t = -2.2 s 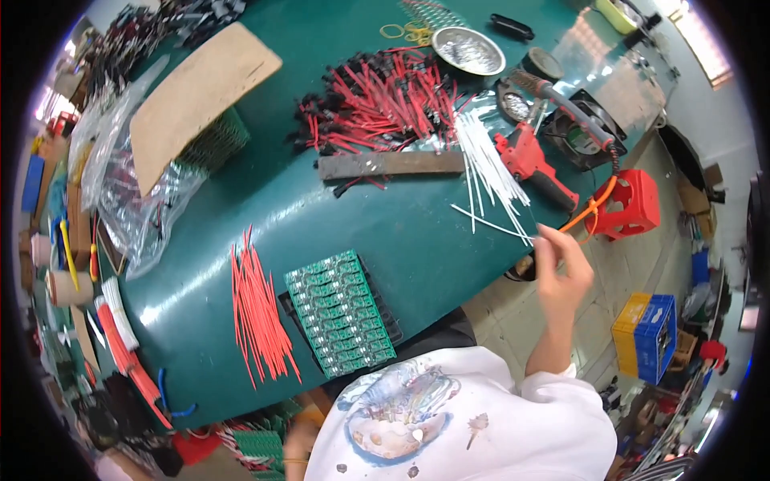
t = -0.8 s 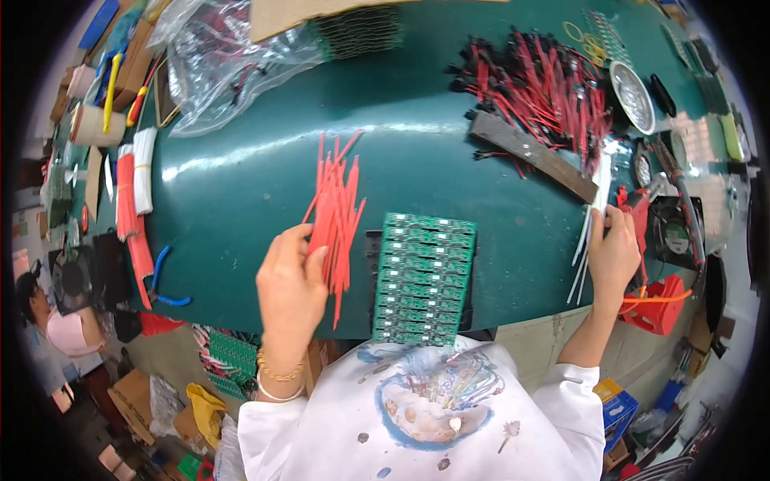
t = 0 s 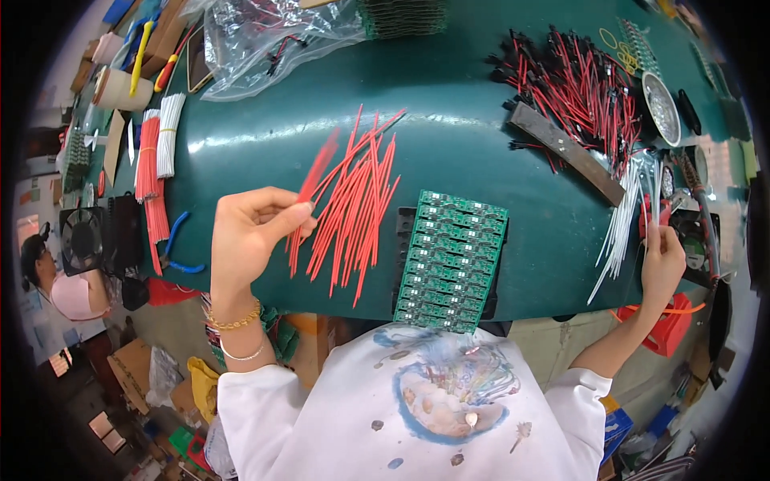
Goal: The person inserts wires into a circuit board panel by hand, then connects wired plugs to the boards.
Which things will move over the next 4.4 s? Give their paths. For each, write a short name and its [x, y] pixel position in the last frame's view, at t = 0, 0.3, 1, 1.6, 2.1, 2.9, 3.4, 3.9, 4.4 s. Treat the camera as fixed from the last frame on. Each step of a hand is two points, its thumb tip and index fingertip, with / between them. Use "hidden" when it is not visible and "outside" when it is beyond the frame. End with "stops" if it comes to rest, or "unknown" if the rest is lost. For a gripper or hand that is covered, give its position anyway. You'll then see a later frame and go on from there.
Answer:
bunch of red wires: [313, 183] [224, 220] [314, 248] [351, 245] [416, 127] [413, 136] [412, 137] [420, 132] [370, 141]
bunch of white wires: [653, 198] [676, 265] [616, 267] [565, 239] [541, 192] [540, 221] [535, 228] [542, 190] [583, 211]
left hand: [305, 207]/[306, 207] [237, 213]/[233, 205] [356, 269]/[360, 262] [371, 276]/[371, 269] [426, 183]/[421, 179] [425, 192]/[415, 188] [420, 190]/[410, 186] [422, 186]/[410, 187] [430, 192]/[419, 190]
right hand: [654, 224]/[653, 234] [679, 257]/[678, 248] [577, 258]/[573, 257] [523, 258]/[519, 256] [478, 206]/[488, 203] [464, 206]/[477, 199] [463, 205]/[472, 195] [470, 201]/[480, 194] [515, 205]/[523, 196]

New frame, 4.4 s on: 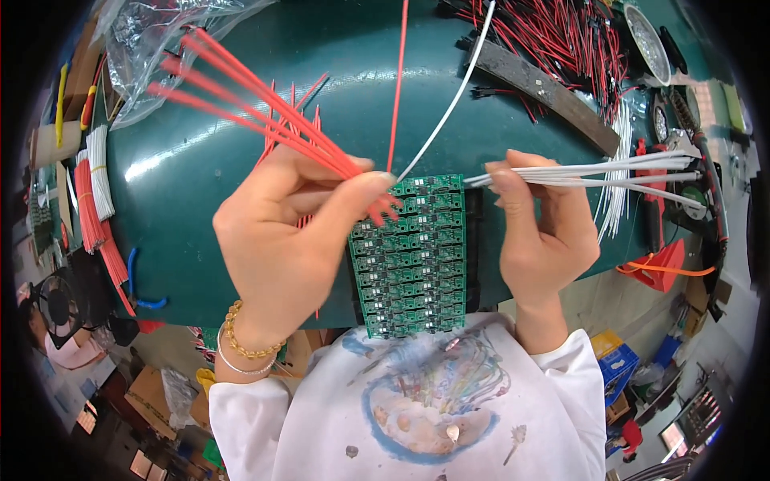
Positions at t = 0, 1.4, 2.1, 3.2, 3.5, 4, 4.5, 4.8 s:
bunch of red wires: [283, 126] [298, 159] [396, 153] [450, 174] [452, 177] [458, 225] [449, 186] [433, 198]
bunch of white wires: [584, 174] [541, 192] [520, 218] [553, 214] [546, 145] [547, 141] [534, 129] [575, 171]
left hand: [375, 177]/[361, 176] [366, 195]/[350, 187] [379, 193]/[370, 187] [431, 191]/[428, 180] [424, 194]/[427, 183] [421, 197]/[431, 186] [434, 207]/[443, 189] [427, 207]/[431, 188]
right hand: [494, 172]/[503, 160] [434, 203]/[444, 192] [424, 191]/[435, 182] [474, 183]/[487, 181] [471, 181]/[491, 179] [469, 182]/[487, 180] [475, 181]/[486, 165] [499, 184]/[501, 179]

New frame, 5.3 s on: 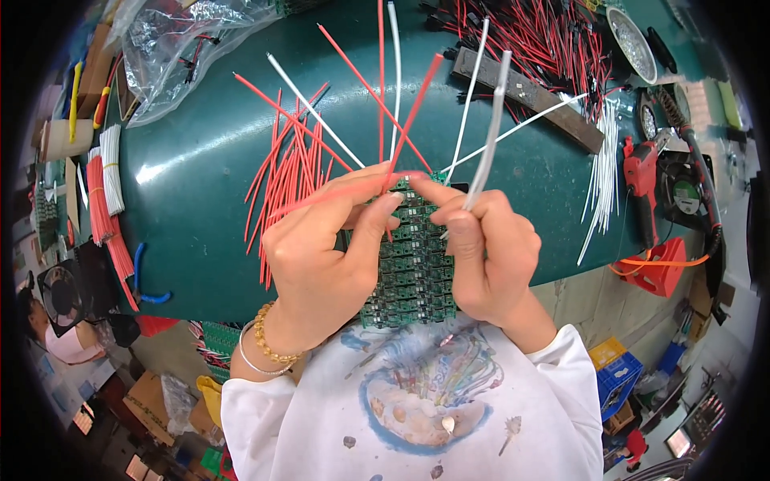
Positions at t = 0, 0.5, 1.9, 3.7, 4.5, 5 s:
bunch of red wires: [391, 162] [406, 119] [352, 198] [363, 188] [448, 184] [406, 126]
bunch of white wires: [490, 144] [481, 128] [493, 221] [537, 209] [524, 149] [438, 112]
left hand: [386, 200]/[385, 182] [385, 190]/[388, 174] [360, 222]/[351, 213] [413, 213]/[410, 204] [428, 205]/[426, 202] [236, 208]/[228, 205]
right hand: [439, 211]/[437, 197] [453, 180]/[441, 195] [418, 204]/[424, 197] [455, 189]/[474, 169] [456, 188]/[469, 163] [625, 197]/[626, 183]

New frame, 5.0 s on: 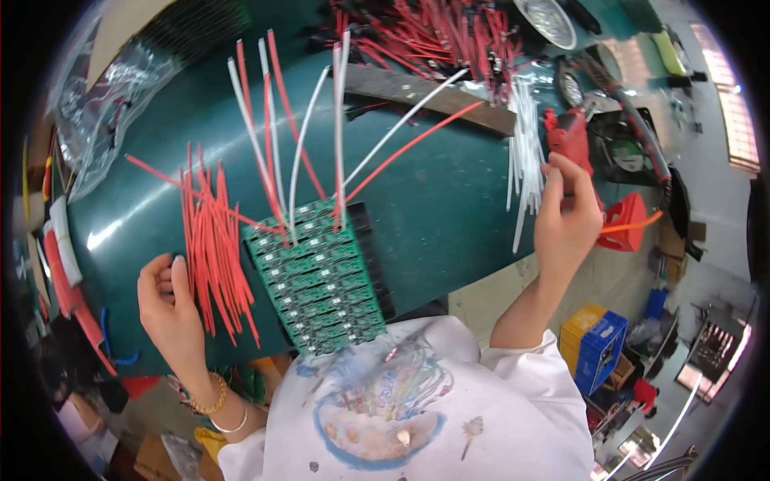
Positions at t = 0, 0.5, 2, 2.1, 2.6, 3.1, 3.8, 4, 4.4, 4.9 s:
bunch of red wires: hidden [222, 230] [152, 228] [160, 219] [149, 246] [124, 281] [206, 219] [247, 238] [296, 244] [308, 194]
bunch of white wires: hidden [540, 121] [585, 162] [560, 149] [549, 129] [550, 198] [443, 253] [422, 243] [407, 245] [381, 257]
left hand: [175, 261]/[168, 260] [220, 240]/[208, 229] [159, 246]/[155, 233] [169, 244]/[162, 233] [151, 257]/[152, 262] [149, 278]/[148, 274] [270, 265]/[260, 261] [284, 257]/[268, 258] [286, 255]/[275, 250] [288, 250]/[279, 247]
right hand: [554, 172]/[553, 157] [542, 137]/[551, 141] [581, 161]/[570, 166] [553, 143]/[548, 153] [549, 140]/[548, 155] [519, 192]/[519, 184] [353, 255]/[360, 245] [336, 247]/[336, 233] [328, 250]/[331, 245] [329, 254]/[319, 237]

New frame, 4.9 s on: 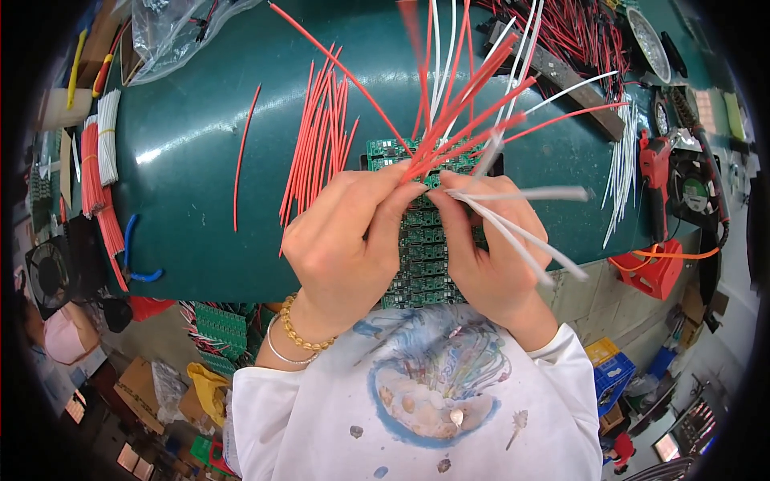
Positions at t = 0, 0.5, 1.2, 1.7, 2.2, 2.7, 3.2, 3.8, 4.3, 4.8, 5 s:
bunch of red wires: [451, 126] [448, 133] [516, 164] [523, 188] [525, 132] [334, 171] [389, 167] [304, 175] [441, 192] [490, 136] [268, 160]
bunch of white wires: [505, 214] [582, 210] [573, 241] [589, 238] [558, 159] [532, 255] [532, 248] [473, 151] [572, 254] [521, 133] hidden
left hand: [406, 181]/[402, 173] [447, 199]/[435, 193] [463, 189]/[463, 178] [455, 191]/[460, 179] [454, 191]/[460, 180] [392, 220]/[376, 216] [398, 211]/[385, 206] [373, 214]/[365, 207] [453, 219]/[449, 205] [457, 209]/[458, 196] [315, 200]/[309, 186]
right hand: [444, 199]/[449, 175] [507, 195]/[519, 190] [495, 189]/[515, 175] [494, 185]/[515, 171] [497, 184]/[509, 167] [449, 213]/[467, 202] [450, 212]/[462, 197] [447, 211]/[458, 190] [491, 199]/[515, 195] [481, 205]/[509, 174] [587, 192]/[592, 174]

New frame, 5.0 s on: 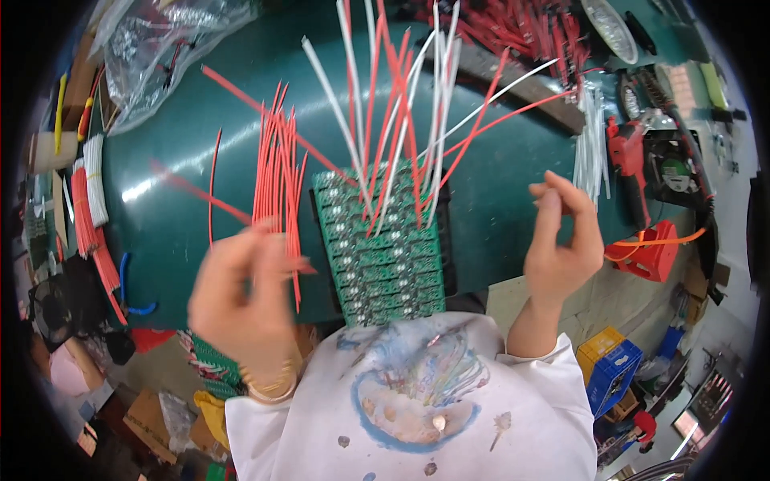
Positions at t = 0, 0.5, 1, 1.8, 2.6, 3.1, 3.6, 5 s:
red-black wire with black plug: hidden hidden hidden hidden [474, 269] [340, 252] [334, 243] [260, 138]
left hand: [268, 238]/[262, 225] [221, 213]/[205, 201] [278, 197]/[261, 183] [298, 222]/[289, 217] [428, 280]/[426, 268] [304, 230]/[303, 211] [311, 227]/[309, 209] [453, 289]/[445, 265]
right hand: [545, 190]/[548, 172] [530, 37]/[565, 52] [590, 42]/[591, 51] [622, 147]/[616, 141] [449, 276]/[445, 262] [366, 233]/[343, 202] [373, 230]/[343, 199] [478, 248]/[494, 239]

